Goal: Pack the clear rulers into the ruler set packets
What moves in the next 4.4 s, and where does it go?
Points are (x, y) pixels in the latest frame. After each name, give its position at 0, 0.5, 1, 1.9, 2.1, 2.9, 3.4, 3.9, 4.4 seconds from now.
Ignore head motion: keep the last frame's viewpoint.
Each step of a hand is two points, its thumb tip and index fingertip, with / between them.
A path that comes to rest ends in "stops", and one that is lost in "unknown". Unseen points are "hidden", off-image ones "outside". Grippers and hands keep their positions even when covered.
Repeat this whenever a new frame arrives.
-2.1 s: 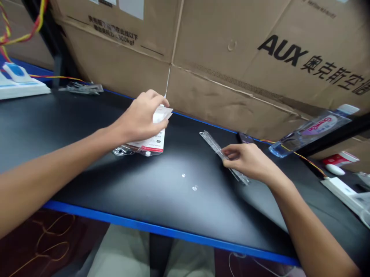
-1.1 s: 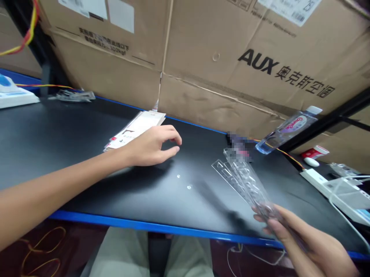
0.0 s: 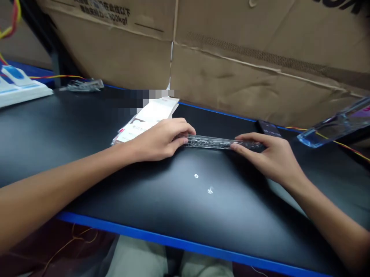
stack of clear stencil rulers: (221, 143) (218, 145) (217, 145) (214, 146) (214, 146) (213, 148) (212, 143) (211, 145) (214, 142)
left hand: (187, 139)/(193, 139) (188, 142)/(191, 142) (188, 141)/(189, 141) (187, 142)/(192, 141) (186, 143)/(191, 143) (184, 142)/(190, 137) (180, 137)/(186, 129) (179, 140)/(185, 129) (181, 145)/(191, 128)
right hand: (233, 146)/(235, 141) (231, 147)/(230, 139) (233, 146)/(229, 140) (233, 149)/(228, 143) (233, 151)/(227, 146) (232, 151)/(227, 148) (233, 149)/(231, 146) stops

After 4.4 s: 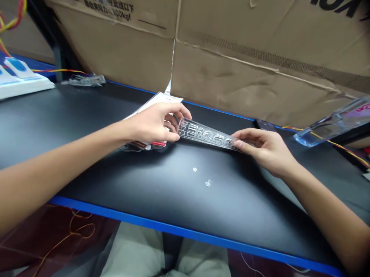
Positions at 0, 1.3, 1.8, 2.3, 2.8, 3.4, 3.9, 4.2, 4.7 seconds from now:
left hand: (181, 139)/(191, 123) (181, 137)/(186, 127) (180, 139)/(185, 131) (181, 139)/(184, 131) (182, 140)/(184, 130) (181, 141)/(185, 131) (181, 141)/(185, 128) stops
right hand: (232, 143)/(232, 140) (231, 145)/(228, 138) (229, 148)/(231, 143) (230, 147)/(233, 142) (233, 145)/(240, 140) (236, 146)/(243, 142) (232, 159)/(236, 152) (232, 159)/(234, 154) (232, 156)/(229, 141)

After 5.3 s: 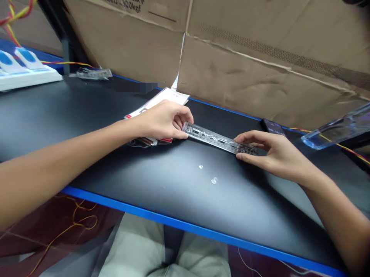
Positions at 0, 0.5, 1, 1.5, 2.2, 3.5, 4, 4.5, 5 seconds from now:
stack of clear stencil rulers: (219, 140) (219, 138) (219, 138) (217, 137) (219, 140) (225, 147) (223, 146) (220, 148) (221, 152)
left hand: (187, 138)/(190, 128) (186, 137)/(189, 128) (186, 137)/(190, 129) (185, 138)/(190, 128) (185, 139)/(189, 129) (175, 155)/(179, 147) (189, 140)/(188, 137) (184, 144)/(184, 144) (180, 152)/(183, 149)
right hand: (238, 155)/(235, 143) (240, 153)/(242, 149) (242, 146)/(243, 142) (241, 152)/(239, 149) (246, 142)/(246, 139) (245, 157)/(241, 144) (245, 155)/(246, 142) (244, 158)/(245, 154) (239, 167)/(244, 161)

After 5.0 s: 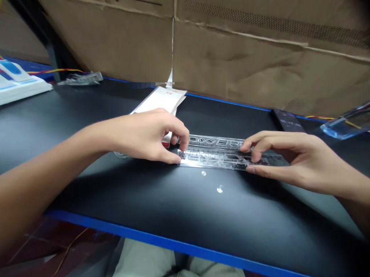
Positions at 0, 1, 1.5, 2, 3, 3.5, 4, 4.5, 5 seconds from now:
stack of clear stencil rulers: (227, 156) (223, 156) (223, 156) (226, 153) (228, 154) (226, 151) (229, 147) (225, 142) (228, 140)
left hand: (178, 160)/(182, 156) (177, 165)/(185, 148) (181, 159)/(183, 147) (186, 159)/(191, 138) (183, 151)/(179, 157) (191, 148)/(177, 155) (183, 135)/(185, 134) (181, 144)/(185, 134) (183, 143)/(188, 132)
right hand: (249, 172)/(255, 165) (246, 172)/(237, 155) (244, 170)/(235, 150) (257, 166)/(251, 151) (249, 168)/(244, 156) (247, 166)/(242, 154) (248, 157)/(243, 149) (243, 150)/(236, 142) (245, 148)/(240, 138)

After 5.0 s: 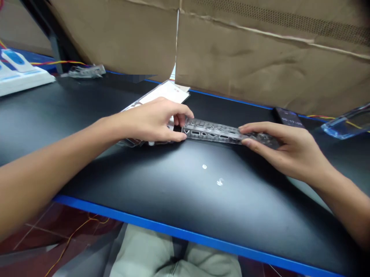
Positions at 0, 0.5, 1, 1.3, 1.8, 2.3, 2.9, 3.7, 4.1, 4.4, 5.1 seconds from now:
stack of clear stencil rulers: (229, 135) (232, 128) (241, 118) (240, 124) (232, 128) (244, 119) (254, 115) (246, 118) (239, 125) (236, 128) (237, 127)
clear stencil ruler: hidden hidden (207, 135) (208, 132) (222, 135) (222, 138) (219, 132) (266, 1) (205, 81) (212, 104) (221, 110)
clear stencil ruler: hidden hidden (213, 135) (213, 135) (213, 135) (213, 135) (237, 143) (222, 136) stops
left hand: (184, 136)/(190, 126) (186, 138)/(195, 112) (204, 155)/(202, 127) (193, 147)/(195, 145) (199, 155)/(215, 156) (203, 134)/(217, 137) (216, 145)/(237, 156) unknown
right hand: (246, 143)/(241, 133) (250, 140)/(246, 129) (255, 133)/(253, 124) (249, 136)/(247, 129) (244, 139)/(241, 133) (253, 132)/(249, 126) (263, 126)/(258, 120) (257, 131)/(252, 125) (249, 137)/(250, 118) (247, 141)/(247, 121) (249, 141)/(252, 114)

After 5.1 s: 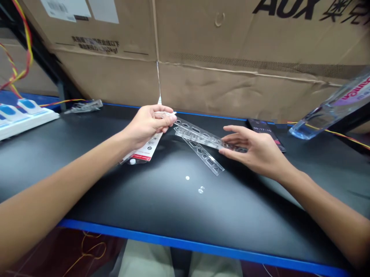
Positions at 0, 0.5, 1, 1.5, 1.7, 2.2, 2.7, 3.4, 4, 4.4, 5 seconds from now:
stack of clear stencil rulers: (212, 142) (211, 141) (220, 124) (223, 128) (219, 130) (210, 139) (213, 141) (210, 142) (210, 140) (208, 139) (207, 139)
clear stencil ruler: (199, 150) (199, 150) (199, 150) (214, 118) (179, 98) (200, 133) hidden hidden hidden hidden hidden
left hand: (180, 120)/(174, 114) (188, 133)/(187, 123) (197, 153)/(206, 149) (196, 124)/(204, 126) (173, 96)/(173, 101) (199, 135)/(192, 141) (186, 136)/(190, 129) (183, 141)/(184, 141) (180, 142)/(182, 144) (180, 142)/(186, 143) (181, 142)/(188, 141)
right hand: (222, 152)/(222, 130) (221, 152)/(220, 140) (231, 138)/(234, 126) (229, 140)/(231, 128) (226, 142)/(228, 129) (219, 150)/(218, 138) (224, 149)/(220, 138) (225, 148)/(218, 139) (228, 142)/(224, 134) (228, 142)/(220, 139) (224, 142)/(218, 138)

